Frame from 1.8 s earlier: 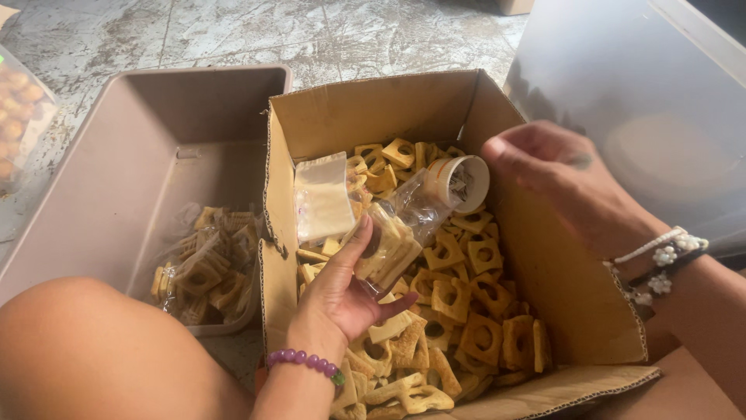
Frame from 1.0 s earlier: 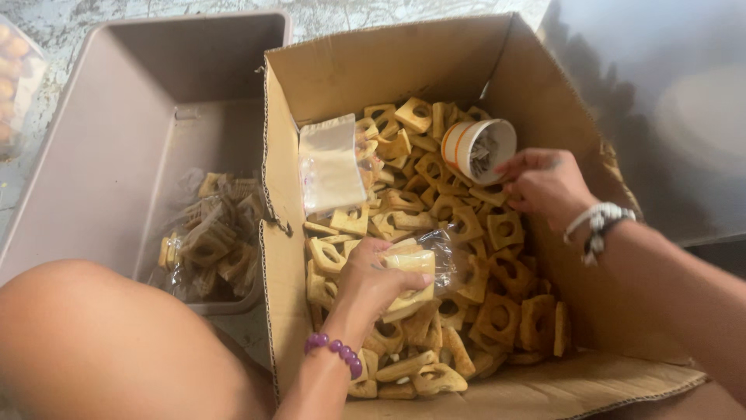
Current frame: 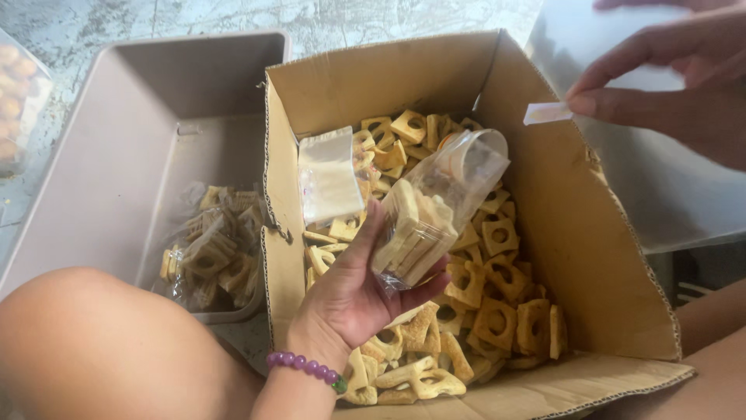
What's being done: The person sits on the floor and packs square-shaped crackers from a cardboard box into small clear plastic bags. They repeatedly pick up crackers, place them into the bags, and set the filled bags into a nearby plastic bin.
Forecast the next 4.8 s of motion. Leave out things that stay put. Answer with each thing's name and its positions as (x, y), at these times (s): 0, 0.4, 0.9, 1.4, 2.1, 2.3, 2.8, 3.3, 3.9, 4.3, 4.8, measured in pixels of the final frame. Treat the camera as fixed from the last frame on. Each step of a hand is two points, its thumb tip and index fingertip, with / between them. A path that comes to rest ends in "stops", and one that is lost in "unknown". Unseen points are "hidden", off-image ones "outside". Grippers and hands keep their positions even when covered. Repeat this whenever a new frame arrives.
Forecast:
clear bag filled with crackers: (427, 222) (479, 223) (484, 219) (493, 221) (490, 226) (490, 224) (497, 220) (504, 221) (514, 225) (521, 228) (453, 248)
small white paper label: (548, 112) (538, 124) (523, 145) (500, 174) (500, 171) (500, 170) (500, 168) (509, 176) (500, 187) (506, 183) hidden
left hand: (371, 206)/(421, 221) (373, 183)/(484, 230) (383, 180)/(496, 229) (392, 179)/(503, 238) (393, 176)/(506, 239) (393, 176)/(505, 239) (399, 176)/(509, 239) (407, 176)/(512, 240) (417, 173)/(521, 248) (423, 175)/(520, 250) (447, 227)/(419, 238)
right hand: (575, 101)/(577, 95) (524, 179)/(539, 143) (518, 203)/(531, 163) (523, 212)/(515, 159) (529, 210)/(539, 166) (533, 223)/(533, 172) (544, 190)/(533, 162) (556, 183)/(549, 170) (541, 199)/(542, 178) (559, 194)/(557, 173) (527, 200)/(504, 184)

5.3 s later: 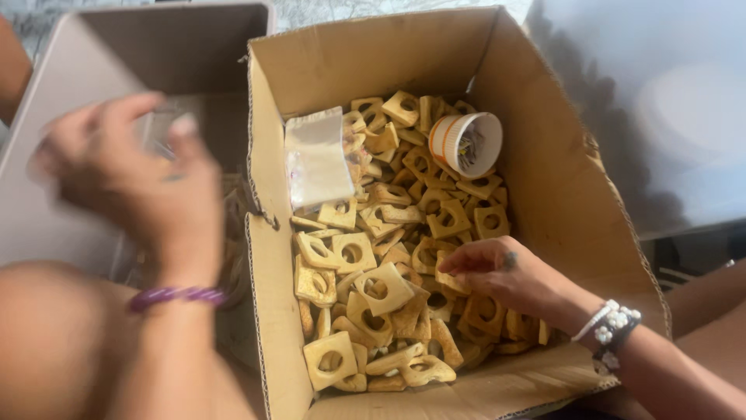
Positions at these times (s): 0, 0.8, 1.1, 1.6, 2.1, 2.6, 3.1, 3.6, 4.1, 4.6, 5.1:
small clear plastic bag: (318, 157) (319, 143) (397, 156) (415, 218) (473, 260) (500, 257) (466, 246) (469, 250) (482, 249) (486, 260) (470, 260)
left hand: (189, 142)/(169, 120) (309, 151)/(309, 159) (382, 152)/(388, 146) (410, 214)/(407, 219) (469, 239)/(475, 229) (491, 216)/(491, 223) (461, 236)/(456, 234) (444, 267)/(425, 279) (450, 278)/(443, 267) (441, 291)/(436, 287) (456, 304)/(442, 252)
right hand: (453, 280)/(440, 268) (434, 261)/(420, 257) (432, 210)/(433, 120) (458, 236)/(455, 215) (507, 242)/(487, 215) (499, 224)/(496, 235) (509, 217)/(493, 212) (520, 219)/(519, 181) (533, 210)/(520, 207) (523, 252)/(502, 251) (520, 282)/(484, 227)

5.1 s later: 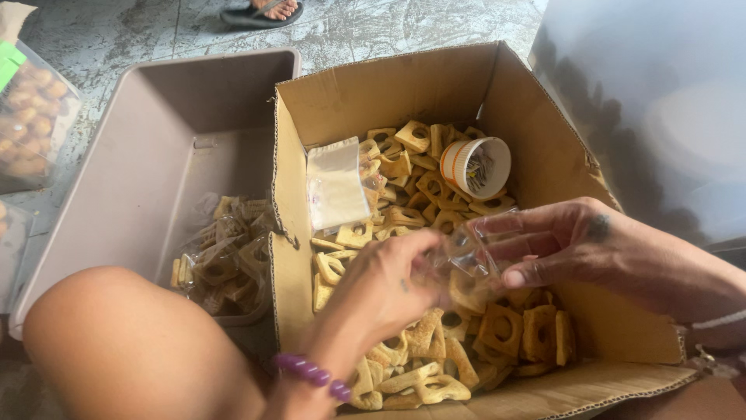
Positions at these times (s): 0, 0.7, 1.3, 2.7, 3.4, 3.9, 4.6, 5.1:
small clear plastic bag: (469, 259) (484, 177) (431, 214) (428, 230) (392, 254) (390, 263) (397, 215) (391, 205)
golden-brown square cracker: hidden hidden hidden hidden (494, 324) (494, 324) (494, 324) (481, 342)
left hand: (456, 298)/(443, 253) (221, 105)/(233, 120) (366, 182)/(383, 187) (367, 206)/(396, 206) (331, 228)/(339, 228) (327, 235)/(334, 231) (326, 190)/(337, 188) (322, 178)/(332, 176)
right hand: (514, 278)/(482, 231) (536, 201)/(532, 145) (487, 221)/(483, 196) (443, 267)/(420, 260) (567, 202)/(554, 199) (517, 293)/(521, 264) (506, 307)/(502, 299) (495, 349)/(486, 334)

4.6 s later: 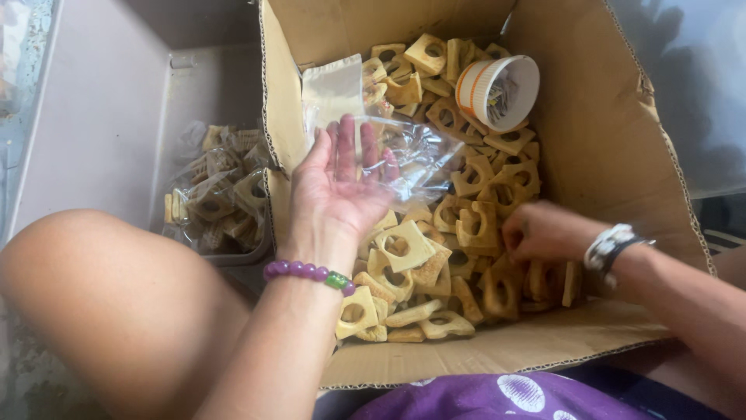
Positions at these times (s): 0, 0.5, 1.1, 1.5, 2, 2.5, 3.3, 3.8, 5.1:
small clear plastic bag: (402, 157) (396, 146) (400, 139) (404, 141) (408, 141) (390, 42) (400, 46) (428, 41) (592, 25)
golden-brown square cracker: (502, 291) (495, 299) (399, 251) (400, 250) (407, 257) (592, 67) (534, 89) (515, 74) outside
left hand: (317, 127)/(330, 125) (312, 112)/(324, 109) (305, 98)/(321, 98) (306, 102)/(325, 97) (315, 98)/(334, 94) (284, 19)/(305, 2) (320, 7)/(373, 1) outside outside/(487, 20)
right hand: (512, 255)/(507, 246) (499, 297)/(490, 283) (439, 242)/(416, 240) (413, 238)/(396, 209) (412, 246)/(392, 217) (625, 82)/(594, 67) (569, 90)/(555, 106) (558, 80)/(532, 86) (549, 117)/(567, 55)

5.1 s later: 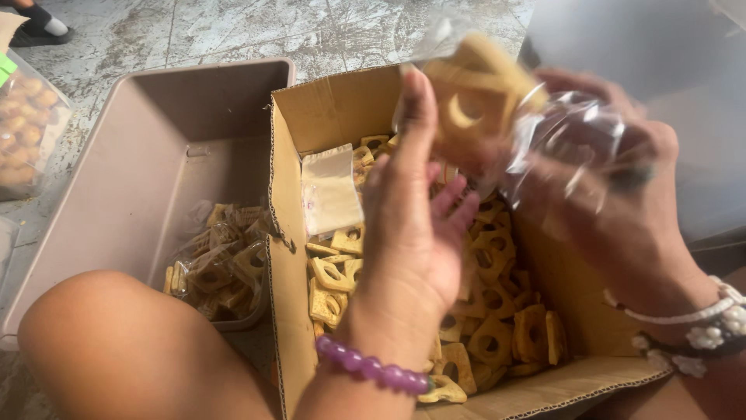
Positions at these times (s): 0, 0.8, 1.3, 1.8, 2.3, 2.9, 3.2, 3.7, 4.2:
small clear plastic bag: (507, 128) (472, 148) (401, 128) (435, 143) (348, 154) (359, 193) (347, 183) (343, 166) (350, 136)
golden-brown square cracker: (464, 111) (442, 157) (370, 149) (400, 160) (326, 178) (332, 208) (328, 200) (323, 195) (328, 169)
pale square cracker: (495, 64) (447, 115) (535, 118) (522, 181) (516, 211) hidden hidden hidden hidden
pale square cracker: hidden hidden hidden hidden hidden hidden hidden (458, 265) (498, 122)
left hand: (423, 100)/(443, 121) (392, 89)/(430, 116) (287, 101)/(347, 57) (346, 98)/(403, 77) (252, 128)/(306, 129) (276, 160)/(311, 167) (273, 152)/(310, 161) (247, 163)/(320, 153) (246, 139)/(311, 128)
right hand: (491, 187)/(498, 145) (476, 166)/(474, 118) (543, 154)/(536, 149) (454, 197)/(435, 139) (528, 202)/(520, 206) (502, 265)/(495, 261) (469, 253)/(462, 225) (471, 269)/(486, 255) (543, 94)/(518, 118)

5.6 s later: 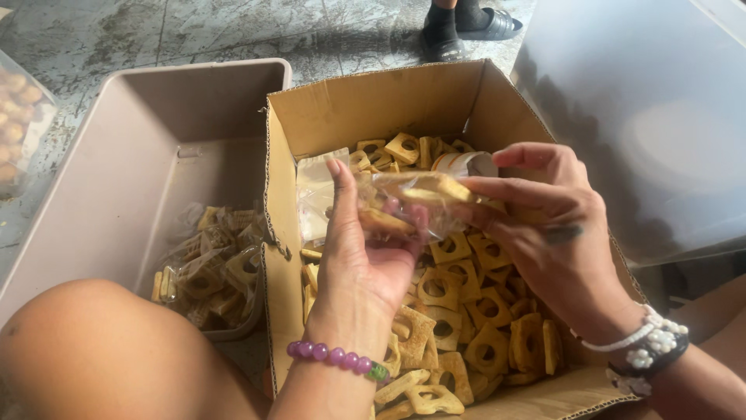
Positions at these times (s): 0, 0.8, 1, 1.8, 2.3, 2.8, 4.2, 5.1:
small clear plastic bag: (402, 204) (415, 190) (437, 211) (437, 195) (441, 191) (420, 187) (399, 183) (378, 197)
golden-brown square cracker: (386, 220) (386, 212) (405, 220) (416, 212) (418, 203) (401, 202) (381, 213) hidden
pale square cracker: (429, 187) (431, 185) (419, 199) (421, 171) (421, 164) (423, 163) (387, 175) (390, 178)
left hand: (328, 164)/(362, 184) (339, 151)/(374, 168) (378, 149)/(401, 166) (376, 133)/(407, 145) (390, 141)/(407, 144) (390, 138)/(398, 153) (346, 175)/(381, 196) (338, 186)/(375, 184)
right hand: (461, 215)/(458, 191) (465, 211)/(465, 184) (446, 238)/(452, 198) (455, 210)/(462, 169) (448, 201)/(461, 167) (428, 241)/(433, 202) (446, 155)/(448, 143) (329, 243)/(328, 219)

